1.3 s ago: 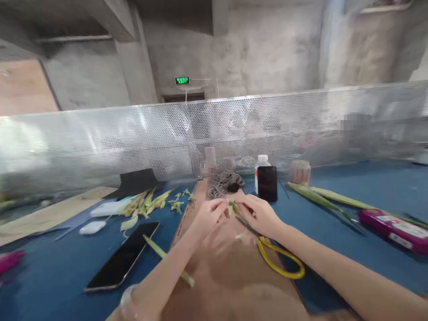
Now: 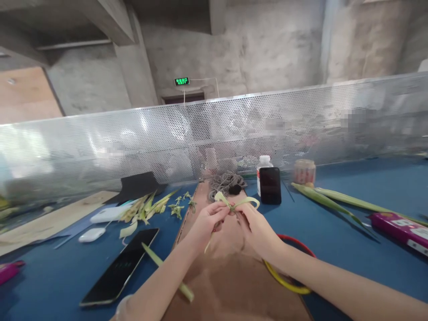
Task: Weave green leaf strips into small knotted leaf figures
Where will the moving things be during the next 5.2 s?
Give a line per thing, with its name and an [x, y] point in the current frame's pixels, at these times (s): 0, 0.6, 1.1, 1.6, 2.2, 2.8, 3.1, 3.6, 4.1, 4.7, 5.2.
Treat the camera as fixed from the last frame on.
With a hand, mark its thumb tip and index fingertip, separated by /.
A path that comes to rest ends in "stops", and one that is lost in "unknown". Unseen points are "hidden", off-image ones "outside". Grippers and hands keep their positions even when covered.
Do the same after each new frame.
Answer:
left hand: [230, 208]/[233, 209] [236, 212]/[234, 213] [231, 211]/[234, 216] [232, 212]/[232, 212] [230, 208]/[232, 206] [228, 209]/[231, 212] [227, 213]/[229, 216] [233, 212]/[231, 212] [237, 217]/[233, 214] [233, 212]/[233, 215] [234, 215]/[233, 219]

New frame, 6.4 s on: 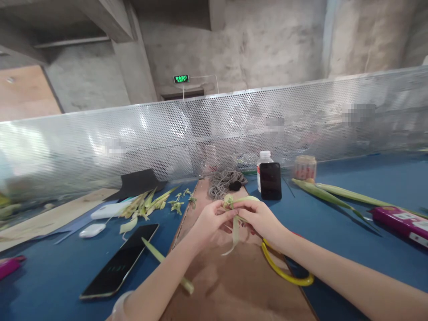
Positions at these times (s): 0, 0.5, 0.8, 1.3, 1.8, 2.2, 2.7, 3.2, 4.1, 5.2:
left hand: [239, 211]/[236, 208] [239, 211]/[236, 211] [235, 206]/[234, 207] [235, 206]/[232, 208] [232, 203]/[232, 206] [233, 204]/[234, 204] [237, 206]/[236, 207] [233, 204]/[236, 204] [235, 207]/[238, 205] [238, 210]/[237, 199]
right hand: [237, 209]/[230, 209] [241, 212]/[237, 208] [238, 222]/[229, 210] [237, 209]/[232, 211] [238, 203]/[232, 200] [239, 202]/[237, 199] [239, 201]/[238, 200] [238, 202]/[236, 205] [237, 200]/[234, 203] [238, 200]/[241, 199]

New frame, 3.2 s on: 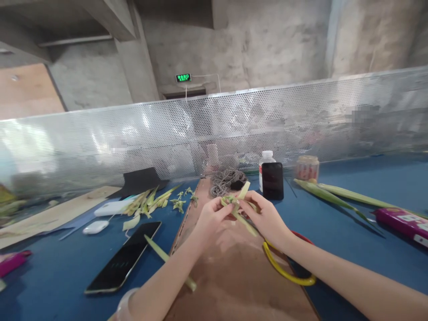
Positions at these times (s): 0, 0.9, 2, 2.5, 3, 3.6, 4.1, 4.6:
left hand: [235, 203]/[238, 204] [237, 206]/[240, 204] [240, 209]/[239, 198] [237, 206]/[236, 198] [228, 200]/[230, 193] [236, 207]/[235, 200] [241, 215]/[243, 206] [241, 209]/[243, 208]
right hand: [240, 201]/[238, 205] [239, 199]/[236, 202] [240, 200]/[243, 198] [241, 200]/[238, 206] [242, 212]/[229, 200] [239, 204]/[238, 211] [238, 205]/[235, 198] [238, 204]/[235, 195]

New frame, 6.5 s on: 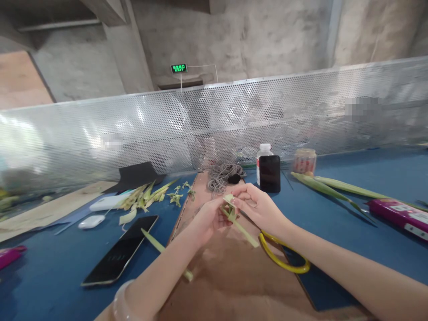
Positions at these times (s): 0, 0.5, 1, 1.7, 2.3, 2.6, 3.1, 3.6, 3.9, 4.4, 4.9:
knotted green leaf strip figure: [230, 209] [229, 210] [231, 212] [231, 215] [229, 217] [228, 215] [230, 215] [232, 212] [231, 210] [227, 204] [228, 203]
left hand: [230, 197]/[234, 204] [231, 199]/[235, 203] [233, 199]/[238, 203] [234, 202]/[237, 207] [234, 204]/[237, 209] [232, 202]/[235, 205] [234, 205]/[236, 211] [236, 202]/[240, 207] [233, 199]/[237, 199] [227, 193]/[232, 196] [228, 191]/[231, 199]
right hand: [234, 199]/[233, 196] [235, 208]/[234, 210] [241, 209]/[230, 207] [237, 207]/[223, 200] [229, 212]/[227, 217] [234, 211]/[223, 209] [232, 210]/[225, 207] [234, 207]/[223, 194] [239, 195]/[233, 189] [233, 201]/[226, 200] [233, 199]/[233, 202]

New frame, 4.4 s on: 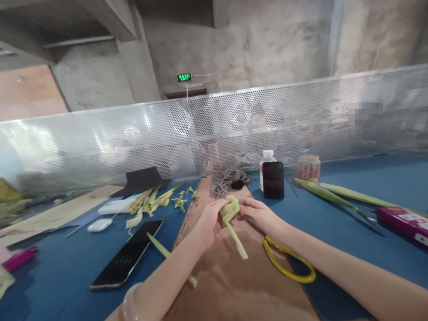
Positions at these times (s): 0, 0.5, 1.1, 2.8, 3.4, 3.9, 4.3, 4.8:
knotted green leaf strip figure: [230, 210] [231, 209] [233, 209] [235, 200] [235, 205] [236, 205] [235, 206] [233, 208]
left hand: [231, 199]/[235, 202] [231, 197]/[234, 205] [231, 200]/[235, 204] [222, 192]/[230, 201] [231, 194]/[248, 203] [231, 195]/[246, 209] [234, 196]/[245, 202] [232, 196]/[240, 199]
right hand: [236, 207]/[230, 205] [236, 204]/[236, 208] [241, 202]/[243, 211] [252, 193]/[249, 194] [248, 195]/[246, 199] [246, 195]/[246, 201] [246, 197]/[245, 201] [245, 200]/[240, 199]

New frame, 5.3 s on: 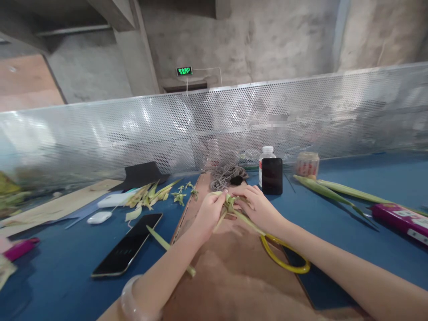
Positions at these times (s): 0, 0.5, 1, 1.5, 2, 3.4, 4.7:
right hand: [238, 198]/[230, 195] [235, 205]/[238, 210] [234, 212]/[233, 215] [234, 210]/[227, 209] [234, 206]/[231, 210] [244, 205]/[233, 204] [239, 204]/[236, 201]

